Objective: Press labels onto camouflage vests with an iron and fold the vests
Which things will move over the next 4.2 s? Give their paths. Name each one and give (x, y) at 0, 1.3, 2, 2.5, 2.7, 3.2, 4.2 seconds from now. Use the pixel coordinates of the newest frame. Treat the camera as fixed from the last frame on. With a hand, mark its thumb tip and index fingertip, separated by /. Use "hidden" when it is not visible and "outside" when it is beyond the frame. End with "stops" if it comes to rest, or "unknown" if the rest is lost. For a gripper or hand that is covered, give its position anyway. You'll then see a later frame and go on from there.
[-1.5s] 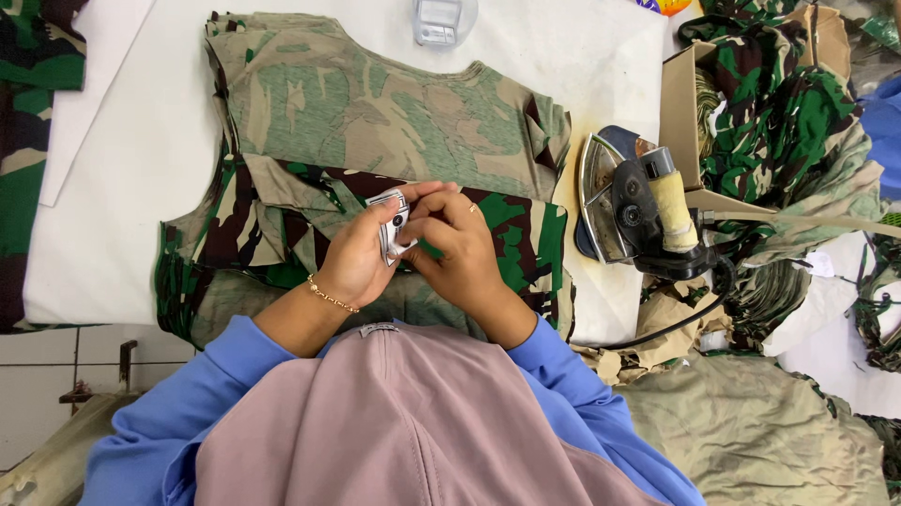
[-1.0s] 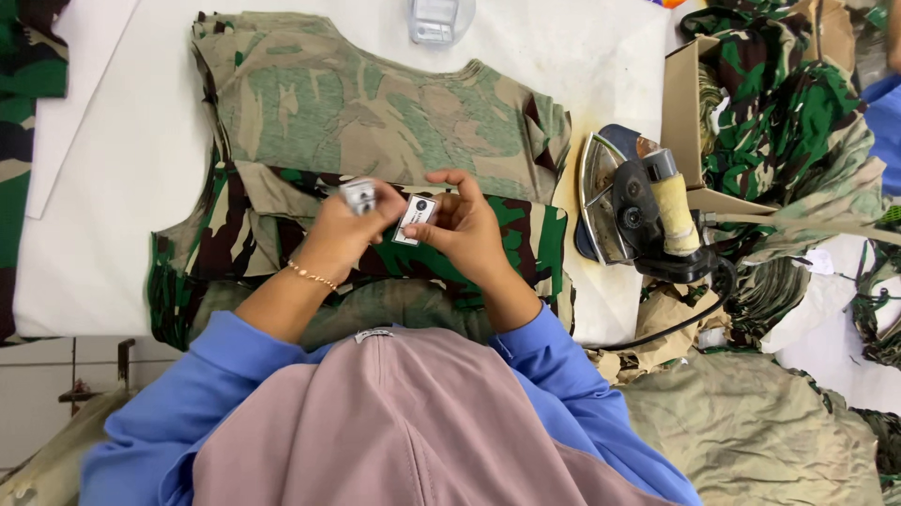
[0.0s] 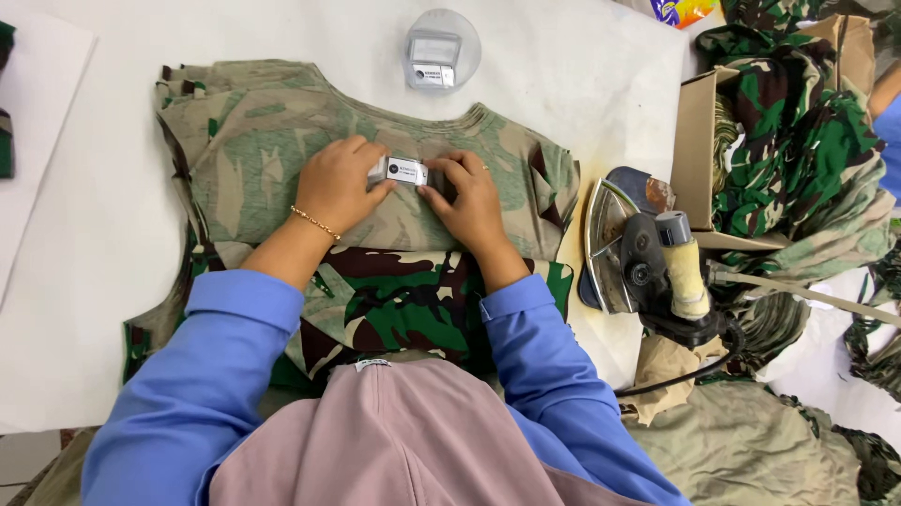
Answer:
steam iron with taped handle: (650, 257) (650, 257) (643, 259) (449, 200) (415, 173) (628, 244) (654, 258)
stack of white labels: (376, 169) (377, 173) (236, 309) (286, 365) (282, 362) (256, 373) (221, 174)
camouflage vest panel: (387, 298) (387, 298) (387, 298) (387, 298) (387, 298) (387, 298) (397, 211)
left hand: (387, 186)/(384, 156) (387, 189)/(388, 155) (268, 306)/(269, 286) (313, 347)/(319, 338) (305, 346)/(309, 337) (291, 363)/(286, 352) (248, 191)/(246, 165)
right hand: (419, 188)/(426, 164) (424, 191)/(431, 164) (666, 235)/(668, 236) (416, 196)/(438, 154) (366, 159)/(396, 116) (623, 207)/(647, 227) (576, 238)/(570, 222)

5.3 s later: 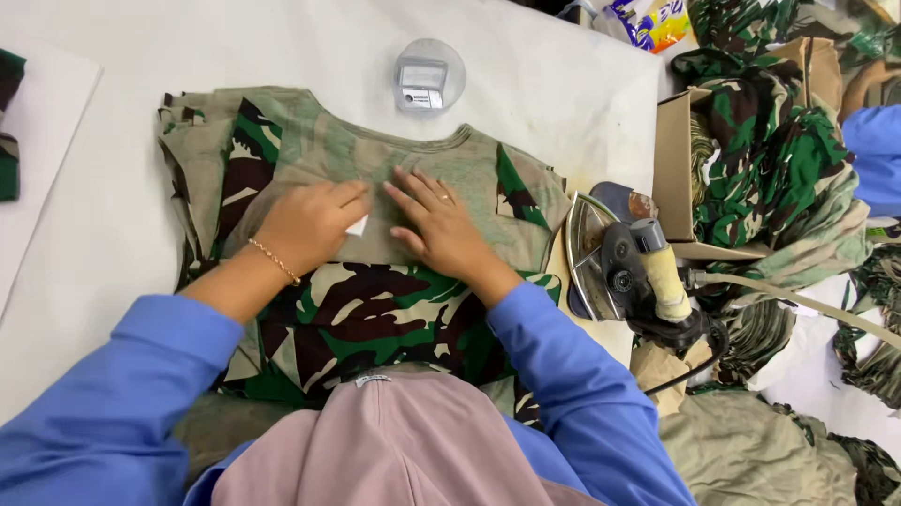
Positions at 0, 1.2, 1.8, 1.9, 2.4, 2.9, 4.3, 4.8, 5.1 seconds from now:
stack of white labels: (356, 225) (345, 321) (370, 345) (369, 347) (357, 329) (364, 322) (367, 184) (360, 182) (367, 185)
white printed label: hidden hidden hidden hidden (408, 340) (399, 335) (397, 186) stops
left hand: (348, 210)/(362, 208) (321, 292)/(362, 280) (362, 322)/(408, 290) (351, 312)/(405, 290) (385, 308)/(388, 302) (380, 301)/(388, 297) (377, 200)/(377, 172) (374, 201)/(371, 169) (381, 201)/(378, 175)
right hand: (388, 232)/(382, 184) (360, 339)/(376, 320) (377, 369)/(383, 365) (388, 365)/(384, 368) (412, 328)/(415, 310) (403, 324)/(408, 328) (409, 204)/(411, 177) (476, 202)/(481, 189) (409, 203)/(415, 183)

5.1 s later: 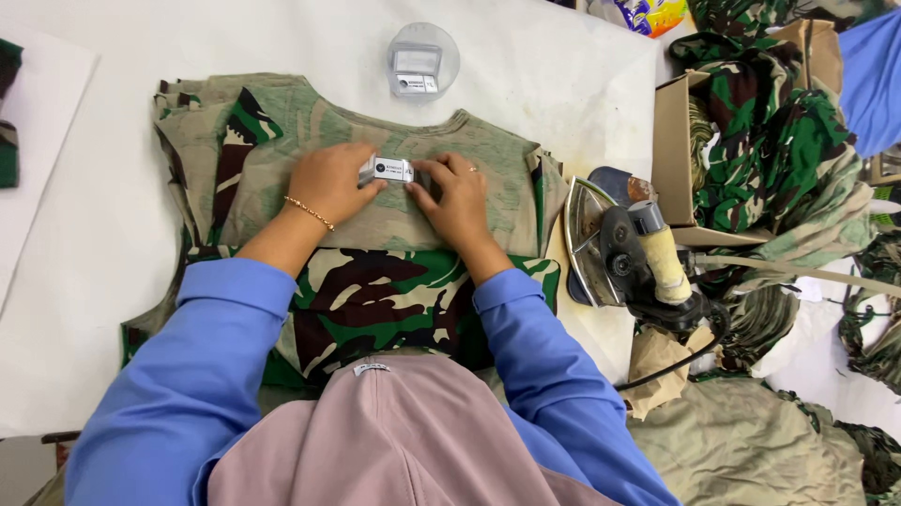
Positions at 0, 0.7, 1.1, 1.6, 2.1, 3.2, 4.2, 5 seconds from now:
steam iron with taped handle: (629, 253) (629, 253) (613, 248) (400, 160) (628, 246) (640, 257) stops
stack of white labels: (366, 170) (233, 158) (72, 291) (228, 248) (189, 333) (385, 321) (280, 164) (265, 88)
camouflage vest panel: (383, 298) (383, 298) (383, 298) (383, 298) (383, 298) (405, 296) (403, 213) (378, 193)
left hand: (381, 186)/(377, 159) (282, 168)/(261, 122) (125, 279)/(123, 255) (282, 257)/(267, 244) (238, 323)/(223, 327) (383, 328)/(379, 317) (291, 185)/(277, 171) (280, 95)/(269, 103)
right hand: (408, 188)/(413, 167) (596, 199)/(613, 158) (628, 227)/(644, 226) (366, 129)/(408, 107) (635, 204)/(651, 217) (433, 338)/(439, 315) (524, 189)/(524, 185) (490, 138)/(489, 132)

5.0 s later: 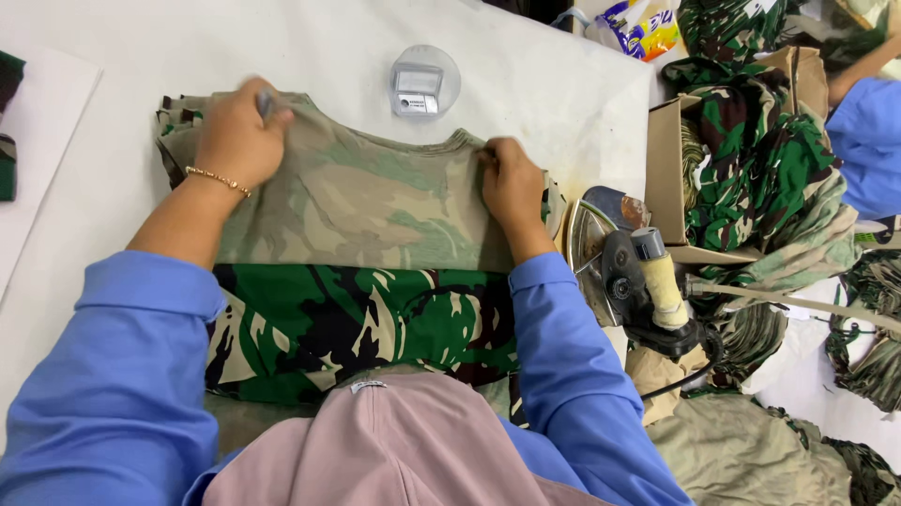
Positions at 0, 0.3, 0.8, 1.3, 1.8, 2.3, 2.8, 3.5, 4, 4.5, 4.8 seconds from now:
stack of white labels: (268, 104) (283, 105) (289, 105) (363, 216) (325, 196) (344, 263) (350, 309) (365, 345) (360, 324) (333, 281) (316, 205)
white printed label: hidden hidden hidden hidden hidden hidden (386, 326) (406, 345) (400, 330) (384, 299) (399, 196)
left hand: (283, 111)/(271, 119) (282, 113)/(271, 108) (251, 117)/(265, 104) (375, 200)/(363, 198) (320, 208)/(326, 180) (334, 239)/(356, 221) (337, 276)/(364, 270) (411, 338)/(411, 321) (407, 322)/(407, 313) (370, 287)/(367, 277) (341, 223)/(347, 217)
right hand: (489, 156)/(488, 150) (478, 147)/(483, 147) (386, 223)/(389, 171) (384, 226)/(386, 173) (455, 219)/(470, 177) (359, 289)/(390, 252) (407, 323)/(401, 327) (437, 339)/(429, 337) (417, 332)/(420, 328) (423, 317)/(412, 320) (407, 198)/(412, 187)

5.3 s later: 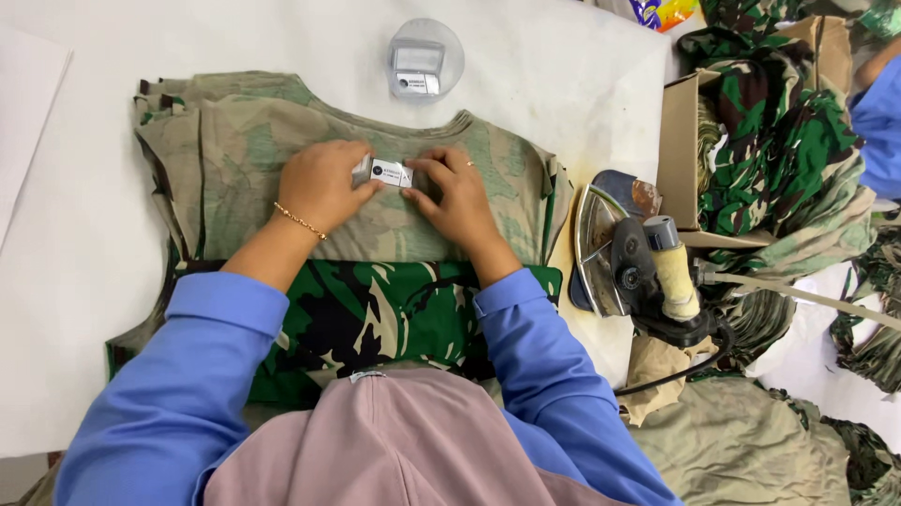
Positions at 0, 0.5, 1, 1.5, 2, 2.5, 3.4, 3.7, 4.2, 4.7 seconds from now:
steam iron with taped handle: (641, 264) (641, 264) (633, 264) (458, 205) (512, 215) (637, 257) (647, 261) stops
stack of white labels: (362, 169) (362, 174) (148, 261) (230, 330) (229, 346) (247, 351) (295, 333) (221, 108) (232, 59) (369, 220)
camouflage vest panel: (373, 312) (373, 312) (373, 312) (373, 312) (373, 312) (373, 312) (390, 323) (381, 201) (371, 187) (375, 200)
left hand: (375, 186)/(367, 158) (376, 191)/(372, 159) (199, 254)/(207, 243) (280, 332)/(262, 306) (264, 342)/(258, 328) (278, 350)/(283, 339) (284, 355)/(286, 343) (239, 118)/(235, 117) (211, 87)/(219, 65) (353, 215)/(364, 211)
right hand: (404, 192)/(408, 164) (407, 191)/(410, 162) (651, 251)/(659, 246) (428, 192)/(459, 163) (483, 191)/(526, 172) (642, 243)/(699, 211) (493, 330)/(489, 320) (517, 152)/(507, 146) (494, 121)/(486, 119) (403, 225)/(382, 202)

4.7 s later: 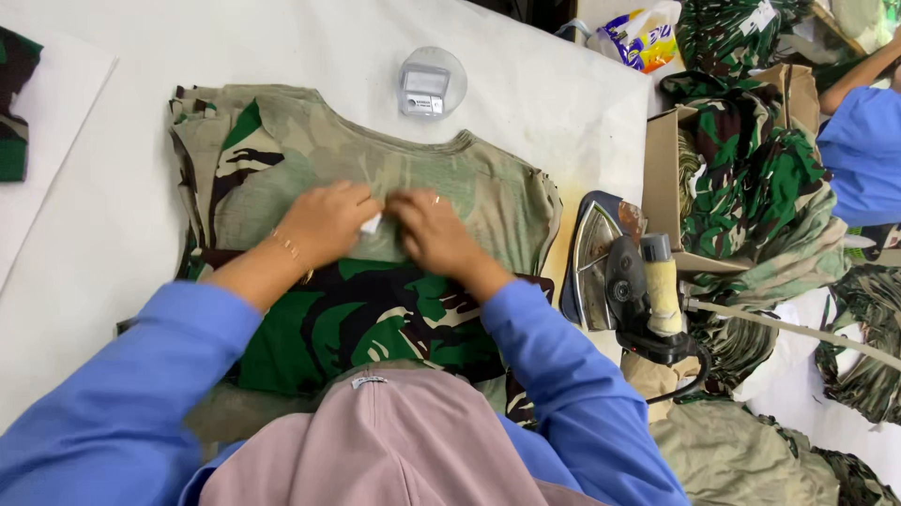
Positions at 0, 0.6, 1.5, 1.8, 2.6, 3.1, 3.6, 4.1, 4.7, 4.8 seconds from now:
steam iron with taped handle: (631, 278) (631, 278) (631, 278) (631, 278) (631, 278) (631, 278) (568, 247) (420, 206) (628, 277) (620, 286)
stack of white labels: (372, 224) (330, 169) (347, 273) (322, 243) (367, 180) (227, 181) (165, 323) (249, 325) (259, 361) (303, 360)
white printed label: hidden hidden (368, 285) (399, 218) (396, 183) stops
left hand: (357, 218)/(368, 215) (320, 178)/(336, 151) (353, 258)/(368, 228) (347, 228)/(351, 220) (376, 194)/(379, 168) (270, 184)/(258, 153) (204, 314)/(202, 296) (277, 314)/(279, 295) (274, 355)/(288, 347) (319, 359)/(326, 346)
right hand: (403, 231)/(385, 208) (448, 212)/(452, 163) (376, 283)/(387, 277) (410, 219)/(416, 214) (408, 199)/(413, 173) (623, 214)/(660, 185) (577, 224)/(597, 212) (391, 176)/(428, 159) (634, 239)/(650, 244) (611, 259)/(655, 232)

